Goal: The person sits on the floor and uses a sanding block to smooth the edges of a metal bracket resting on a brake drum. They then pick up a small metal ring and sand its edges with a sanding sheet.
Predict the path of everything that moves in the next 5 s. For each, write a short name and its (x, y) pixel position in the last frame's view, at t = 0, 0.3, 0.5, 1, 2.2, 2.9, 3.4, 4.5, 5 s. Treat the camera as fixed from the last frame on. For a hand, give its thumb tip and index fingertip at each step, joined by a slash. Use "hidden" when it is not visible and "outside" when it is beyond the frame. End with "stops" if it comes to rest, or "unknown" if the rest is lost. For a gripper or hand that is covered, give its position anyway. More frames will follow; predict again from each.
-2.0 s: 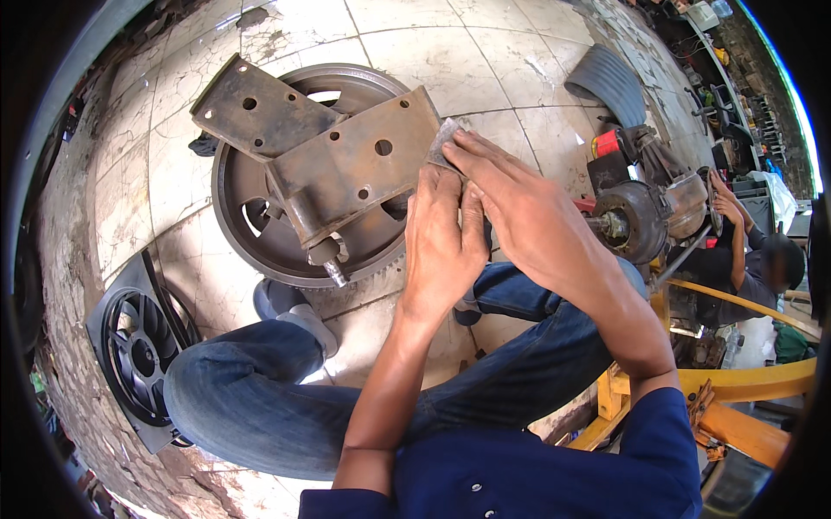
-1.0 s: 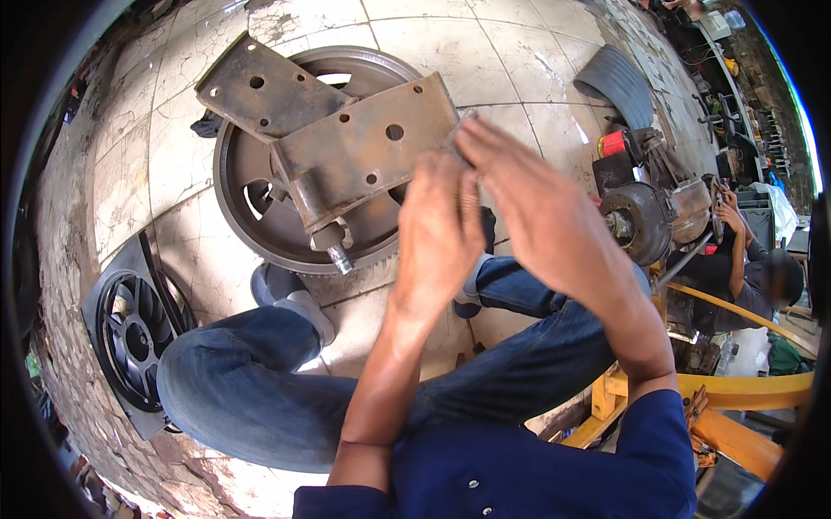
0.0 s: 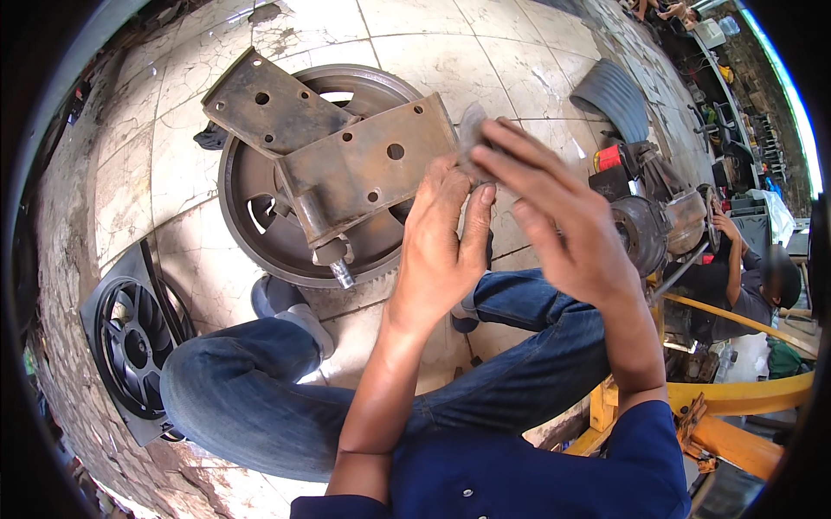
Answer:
red sandpaper sheet: (473, 130) (461, 141) (467, 155) (454, 161) (474, 172) (481, 174) (555, 142) (481, 167) (476, 164)
small dark ring bushing: (475, 169) hidden hidden hidden hidden (474, 193) (512, 197) (490, 199) (494, 199)
left hand: (486, 195)/(489, 176) (483, 199)/(475, 184) (491, 208)/(489, 189) (489, 207)/(486, 192) (506, 218)/(503, 211) (474, 197)/(486, 204) (518, 222)/(530, 207) (501, 211)/(499, 204) (507, 217)/(507, 215)
right hand: (519, 196)/(486, 140) (488, 193)/(467, 150) (479, 186)/(464, 152) (464, 179)/(456, 166) (487, 180)/(479, 192) (498, 186)/(488, 186) (559, 151)/(545, 138) (493, 180)/(496, 194) (488, 177)/(497, 198)

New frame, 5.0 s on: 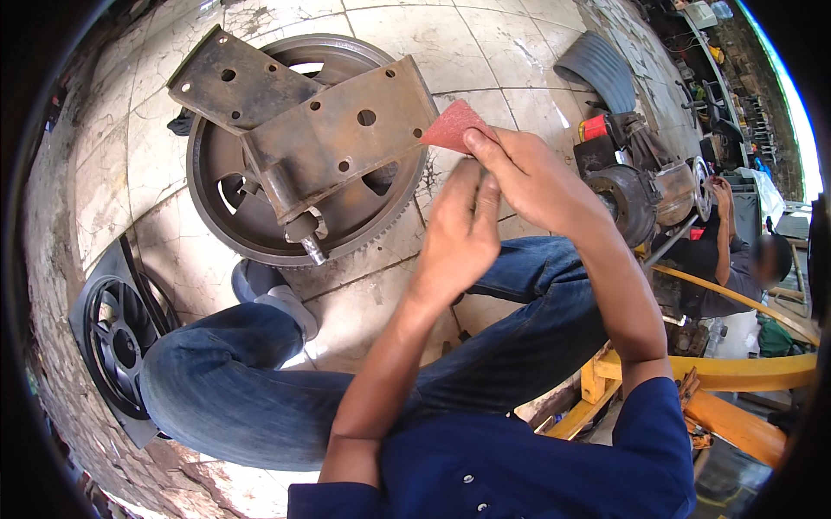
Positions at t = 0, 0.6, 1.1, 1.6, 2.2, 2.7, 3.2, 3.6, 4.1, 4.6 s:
red sandpaper sheet: (456, 128) (469, 120) (462, 125) (466, 125) (552, 102) (548, 104) (455, 136) (445, 146) (443, 133) (440, 143)
small dark ring bushing: (476, 165) (488, 158) (463, 152) (480, 152) (497, 159) (509, 160) hidden hidden hidden hidden
left hand: (491, 184)/(490, 183) (500, 176)/(494, 180) (467, 167)/(467, 169) (486, 169)/(485, 173) (502, 178)/(513, 171) (514, 187)/(527, 173) (488, 181)/(483, 174) (460, 166)/(456, 161) (481, 178)/(472, 177) (451, 169)/(442, 174)
right hand: (468, 141)/(479, 165) (482, 126)/(472, 146) (474, 134)/(477, 151) (476, 140)/(481, 159) (560, 92)/(546, 103) (549, 113)/(541, 95) (476, 153)/(450, 135) (471, 158)/(442, 138) (465, 147)/(441, 140) (459, 155)/(437, 137)

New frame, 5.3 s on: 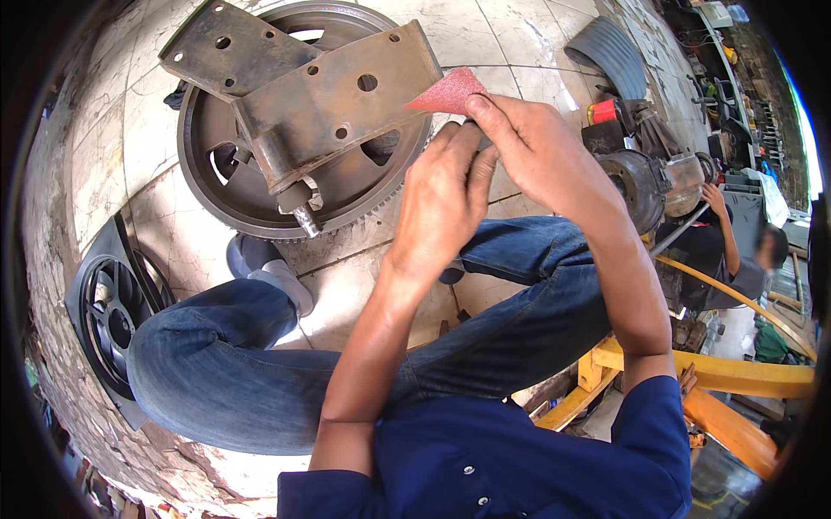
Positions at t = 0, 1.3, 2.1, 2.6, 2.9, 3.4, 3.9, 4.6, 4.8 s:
red sandpaper sheet: (451, 95) (447, 96) (558, 69) (495, 85) (524, 70) outside hidden outside outside
small dark ring bushing: (473, 127) hidden (500, 118) (483, 120) (478, 116) (472, 34) outside outside outside
left hand: (490, 150)/(481, 144) (481, 146)/(478, 140) (506, 143)/(518, 129) (494, 152)/(492, 135) (485, 142)/(489, 128) (475, 58)/(469, 43) outside (377, 18)/outside (366, 3)/outside
right hand: (473, 108)/(470, 117) (466, 114)/(459, 105) (580, 63)/(553, 60) (512, 118)/(484, 72) (541, 97)/(514, 58) (550, 42)/outside unknown

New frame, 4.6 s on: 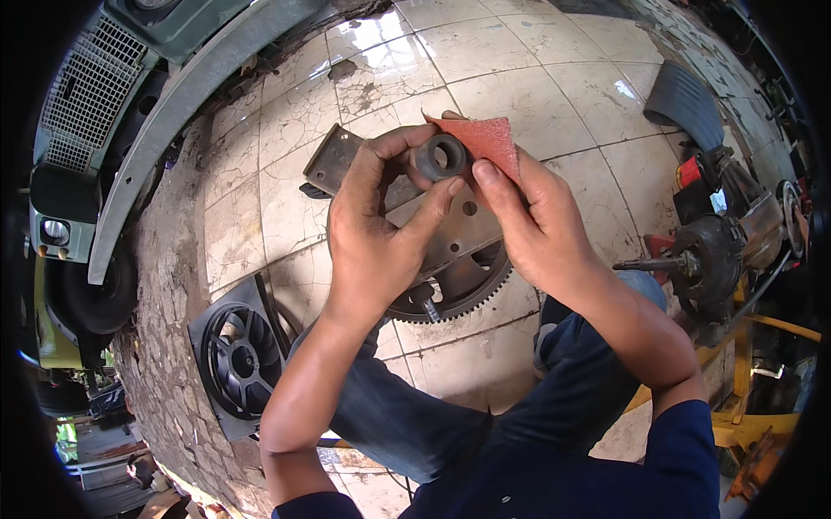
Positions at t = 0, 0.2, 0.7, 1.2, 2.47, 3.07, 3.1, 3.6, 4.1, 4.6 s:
red sandpaper sheet: (484, 145) (492, 151) (510, 144) (516, 161) (514, 144) (520, 140) (522, 138) (507, 145) (510, 127) (491, 127)
small dark ring bushing: (441, 157) (434, 158) (484, 162) (487, 166) (494, 161) (519, 183) (516, 174) (507, 171) (516, 161) (497, 155)
left hand: (458, 188)/(426, 135) (449, 181)/(414, 133) (496, 190)/(463, 142) (507, 190)/(469, 156) (498, 181)/(489, 155) (512, 206)/(499, 183) (510, 201)/(494, 179) (514, 193)/(497, 183) (525, 182)/(506, 171) (510, 174)/(489, 164)
right hand: (481, 168)/(463, 147) (489, 167)/(471, 148) (527, 144)/(481, 151) (550, 145)/(488, 154) (540, 129)/(490, 145) (560, 133)/(506, 147) (559, 133)/(506, 147) (544, 135)/(488, 143) (546, 122)/(494, 131) (516, 129)/(475, 143)

